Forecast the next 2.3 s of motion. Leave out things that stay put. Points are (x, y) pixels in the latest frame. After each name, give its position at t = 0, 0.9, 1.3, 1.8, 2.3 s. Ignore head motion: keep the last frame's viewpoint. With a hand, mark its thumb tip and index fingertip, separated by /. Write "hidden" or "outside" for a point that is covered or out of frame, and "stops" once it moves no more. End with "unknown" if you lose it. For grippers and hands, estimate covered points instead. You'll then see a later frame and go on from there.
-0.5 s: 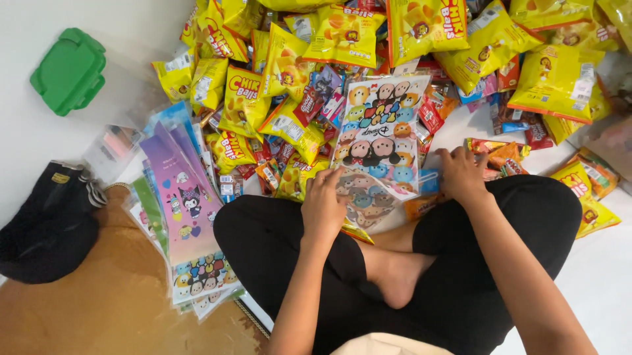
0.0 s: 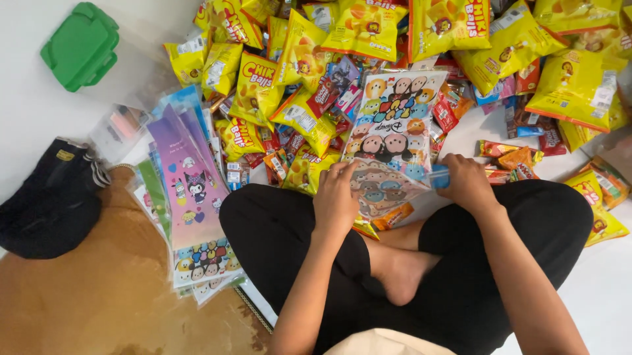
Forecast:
Disney Tsum Tsum plastic gift bag: (391, 141) (395, 125) stops
small blue carton: (439, 177) (387, 177) stops
long orange-red snack bar: (500, 176) (500, 176) (500, 176) (466, 184) (405, 157)
left hand: (354, 196)/(356, 165) (365, 185)/(372, 159) (356, 179)/(363, 151) (351, 181)/(364, 152) (350, 178)/(362, 152)
right hand: (438, 193)/(445, 165) (392, 189)/(381, 162) (380, 182)/(375, 158) (475, 177)/(474, 172) (409, 166)/(423, 150)

